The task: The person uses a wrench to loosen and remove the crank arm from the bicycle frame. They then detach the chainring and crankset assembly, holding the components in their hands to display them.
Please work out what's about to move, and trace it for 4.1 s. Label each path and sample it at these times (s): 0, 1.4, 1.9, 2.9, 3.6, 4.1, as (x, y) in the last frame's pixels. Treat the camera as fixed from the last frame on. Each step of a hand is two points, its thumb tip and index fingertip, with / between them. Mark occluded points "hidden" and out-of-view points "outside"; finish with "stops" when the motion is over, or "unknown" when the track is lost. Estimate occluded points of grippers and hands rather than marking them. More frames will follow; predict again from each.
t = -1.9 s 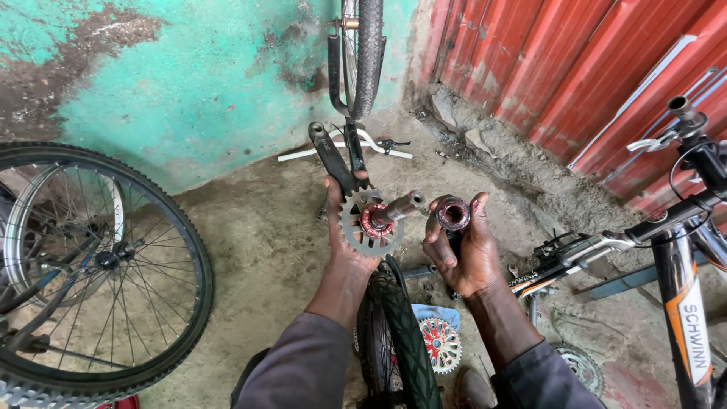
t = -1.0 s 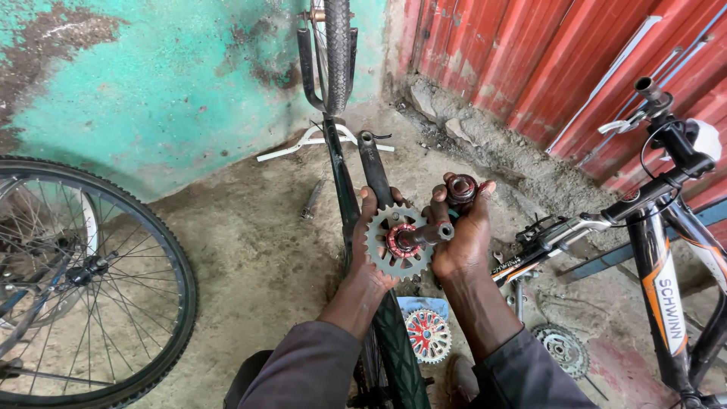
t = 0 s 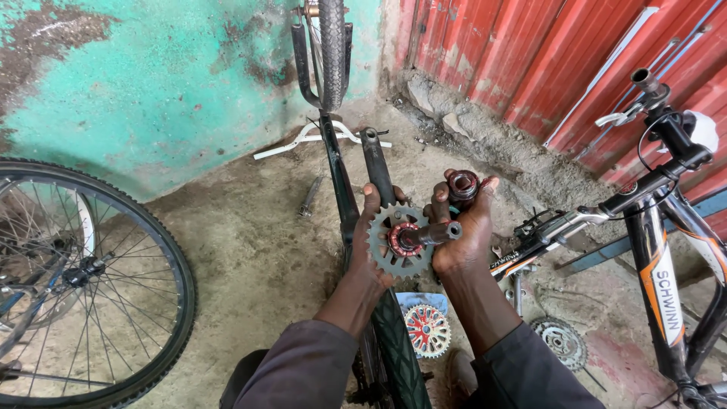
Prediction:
black crank arm with chainring and spindle: (400, 236) (380, 227) (380, 222) (363, 230) stops
greasy bearing cone and locknuts: (462, 185) (466, 195) (476, 196) hidden hidden (449, 299)
left hand: (370, 192)/(405, 198) (352, 186)/(380, 194) (355, 186)/(381, 189) (338, 191)/(370, 189) (347, 196)/(377, 192) (346, 194)/(376, 190)
right hand: (497, 179)/(447, 171) (489, 176)/(451, 190) (496, 176)/(461, 192) (464, 256)/(457, 272) (453, 288)/(442, 302) (470, 299)/(471, 304)

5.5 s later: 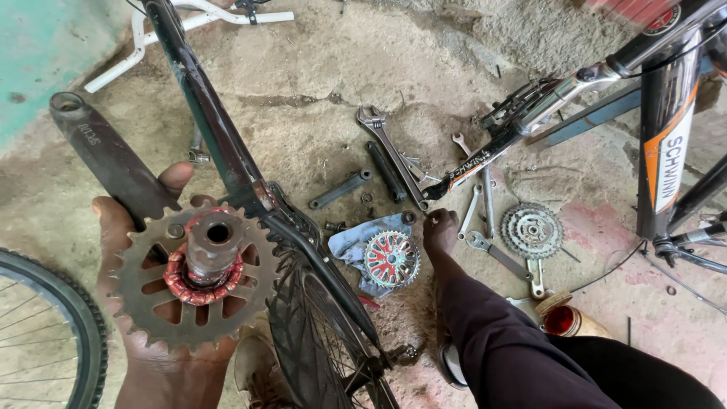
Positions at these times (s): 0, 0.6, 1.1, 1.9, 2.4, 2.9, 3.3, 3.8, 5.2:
black crank arm with chainring and spindle: (193, 267) (176, 277) (142, 299) (145, 239) (141, 234) (104, 271) (174, 262) (141, 277) (114, 303)
blue rag: (354, 245) (352, 256) (341, 231) (362, 226) (220, 399) (223, 383) (192, 252) outside outside
left hand: (101, 214)/(188, 173) (69, 226)/(169, 177) (8, 253)/(113, 207) (7, 222)/(85, 182) outside/(71, 173) outside/(13, 177) (3, 187)/(133, 156) outside/(79, 163) outside/(19, 197)
right hand: (428, 216)/(429, 214) (361, 235)/(343, 219) (342, 198)/(344, 191) (413, 112)/(412, 107) (269, 224)/(258, 129) (273, 226)/(227, 195) (239, 203)/(228, 180) (272, 259)/(221, 218) (112, 397)/(130, 352)

